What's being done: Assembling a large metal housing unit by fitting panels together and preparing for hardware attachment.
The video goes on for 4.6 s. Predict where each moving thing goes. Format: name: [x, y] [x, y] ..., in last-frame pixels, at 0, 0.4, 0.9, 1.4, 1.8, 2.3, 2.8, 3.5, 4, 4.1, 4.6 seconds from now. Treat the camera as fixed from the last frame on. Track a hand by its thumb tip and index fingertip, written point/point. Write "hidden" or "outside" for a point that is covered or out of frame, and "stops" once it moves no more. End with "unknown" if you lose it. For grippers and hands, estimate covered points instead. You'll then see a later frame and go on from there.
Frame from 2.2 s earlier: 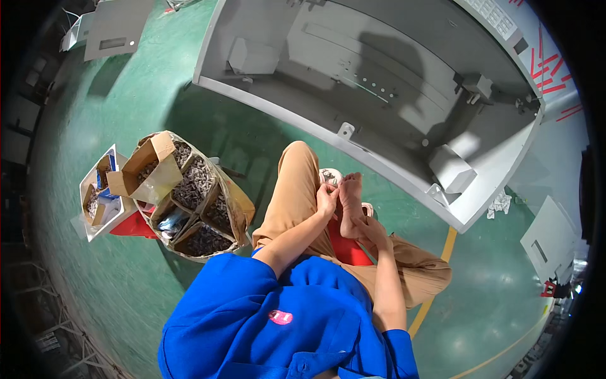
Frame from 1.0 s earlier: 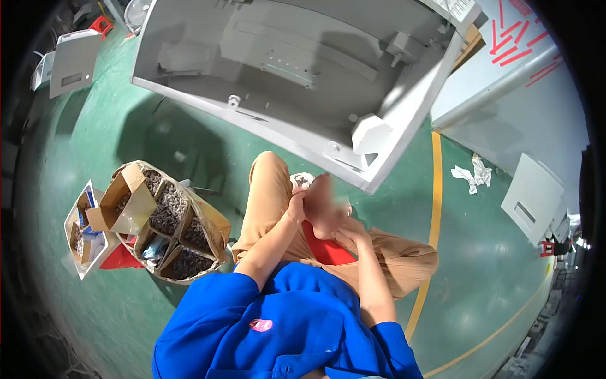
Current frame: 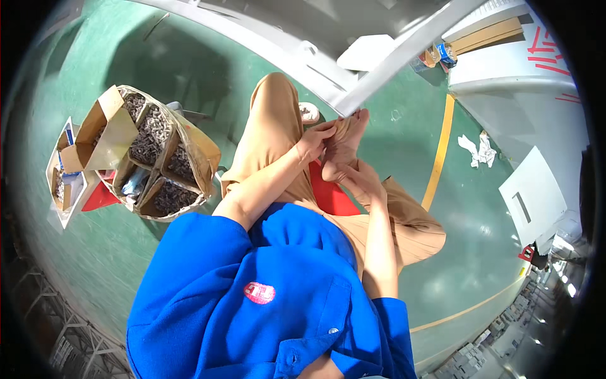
gray metal housing: [532, 196] [532, 196] [532, 196] [532, 196] [532, 196] [532, 196] [532, 196] [532, 196] [539, 180] stops
left hand: [335, 126]/[341, 120] [337, 129]/[342, 127] [339, 153]/[337, 152] [329, 152]/[329, 150] [277, 126]/[284, 95] [276, 101]/[269, 72] [277, 95]/[276, 75] [283, 79]/[277, 63] [497, 109]/[505, 101] [523, 130]/[531, 122] [566, 150]/[566, 143]
right hand: [341, 168]/[345, 170] [343, 170]/[350, 174] [341, 186]/[351, 181] [376, 184]/[386, 179] [374, 187]/[386, 179] [374, 174]/[386, 162] [372, 175]/[382, 165] [482, 189]/[482, 181] [563, 181]/[562, 174] [561, 175]/[560, 169] [561, 171]/[560, 165]

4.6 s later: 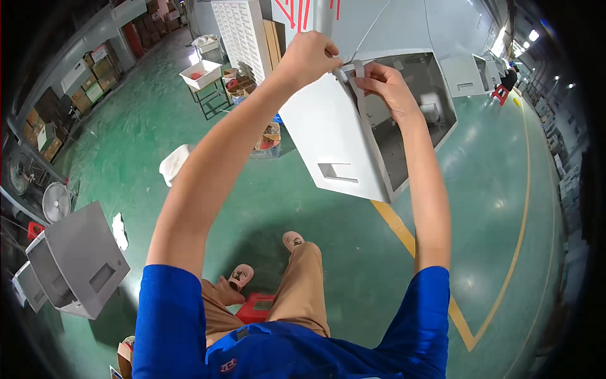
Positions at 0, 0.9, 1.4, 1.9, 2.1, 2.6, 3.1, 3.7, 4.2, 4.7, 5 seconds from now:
gray metal housing: [369, 125] [357, 139] [346, 137] [332, 136] [331, 133] [323, 128] [327, 128] [273, 149] [238, 152] [209, 188] [235, 180]
left hand: [336, 62]/[332, 55] [346, 124]/[297, 70] [314, 112]/[272, 64] [315, 160]/[262, 120] [297, 126]/[251, 97] [258, 77]/[242, 77] [247, 64]/[244, 81] [134, 339]/[136, 339] [171, 356]/[170, 357] [174, 365]/[175, 364] [174, 358]/[174, 356]
right hand: [358, 81]/[356, 77] [326, 88]/[326, 78] [343, 177]/[339, 165] [320, 201]/[330, 194] [315, 202]/[328, 196] [298, 206]/[315, 199] [299, 203]/[308, 198] [294, 181]/[298, 182] [254, 191]/[256, 187] [229, 245]/[228, 234] [258, 231]/[257, 222]

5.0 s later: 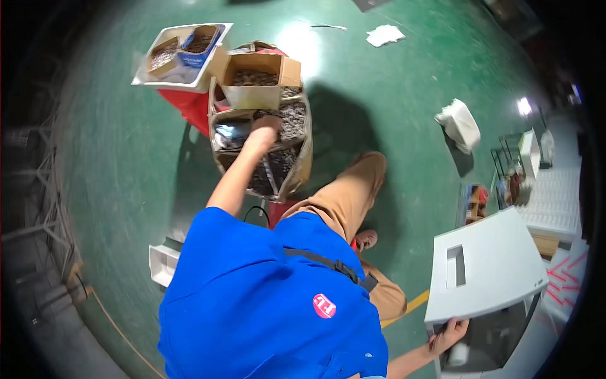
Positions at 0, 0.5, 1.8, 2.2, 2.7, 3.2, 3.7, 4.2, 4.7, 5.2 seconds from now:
gray metal housing: [486, 289] [483, 268] [475, 227] [473, 232] [494, 214] [496, 218] [506, 225] [507, 217] [500, 218] [497, 218]
blue cardboard box of small parts: [199, 45] [189, 45] [185, 99] [254, 158] [249, 159] stops
small fastener plug: hidden hidden hidden hidden hidden hidden [526, 137] [537, 120] hidden hidden
left hand: [270, 130]/[272, 129] [195, 65]/[202, 61] [159, 120]/[162, 110] [252, 198]/[253, 188] [252, 162]/[249, 156] [479, 149]/[476, 148] [525, 141]/[521, 138] [528, 119]/[532, 114] [531, 115]/[516, 101] [519, 76]/[512, 60]
right hand: [455, 315]/[458, 310] [456, 312]/[467, 307] [472, 278]/[475, 272] [459, 265]/[462, 256] [437, 256]/[441, 248] [431, 251]/[433, 246] [415, 243]/[418, 234] [398, 236]/[402, 232] [394, 234]/[394, 231] [376, 217]/[381, 206]

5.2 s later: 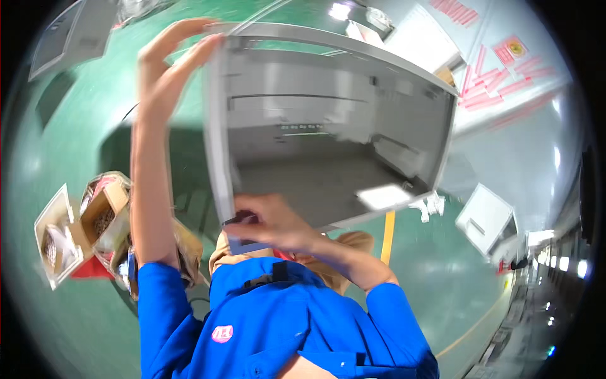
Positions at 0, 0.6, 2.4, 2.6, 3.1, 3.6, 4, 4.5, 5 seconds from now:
gray metal housing: [327, 131] [290, 130] [292, 83] [286, 81] [255, 80] stops
left hand: [216, 36]/[211, 29] [170, 132]/[141, 97] [318, 196]/[318, 187] [313, 192]/[310, 184] [260, 199]/[261, 180] [159, 231]/[157, 227] [144, 250]/[139, 249] [151, 248]/[146, 249] [155, 252]/[153, 252]
right hand: [231, 231]/[232, 219] [267, 239]/[264, 185] [367, 105]/[402, 82] [375, 73]/[389, 56] [383, 94]/[376, 90] [371, 237]/[371, 235] [338, 245]/[342, 242] [329, 242]/[331, 240] [351, 247]/[353, 246]

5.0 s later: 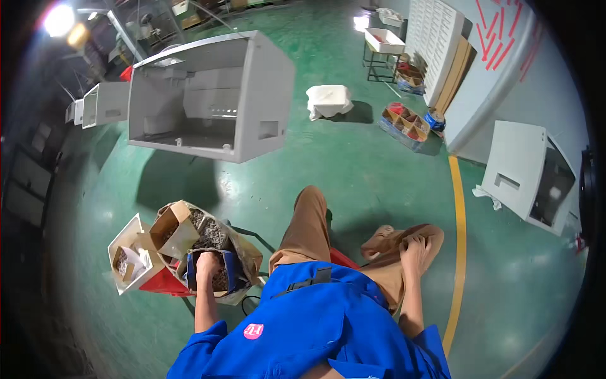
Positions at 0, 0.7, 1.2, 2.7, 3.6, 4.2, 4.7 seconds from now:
gray metal housing: [530, 175] [530, 175] [530, 175] [530, 175] [512, 169] [504, 159] [491, 154]
left hand: [217, 260]/[216, 261] [210, 263]/[207, 262] [242, 147]/[239, 156] [182, 83]/[158, 73] [475, 206]/[496, 183] [452, 184]/[466, 162] [424, 153]/[442, 137]
right hand: [405, 243]/[408, 242] [357, 224]/[356, 217] [250, 153]/[246, 149] [281, 63]/[296, 57] [450, 186]/[478, 170] [489, 204]/[515, 195] [507, 227]/[528, 229]

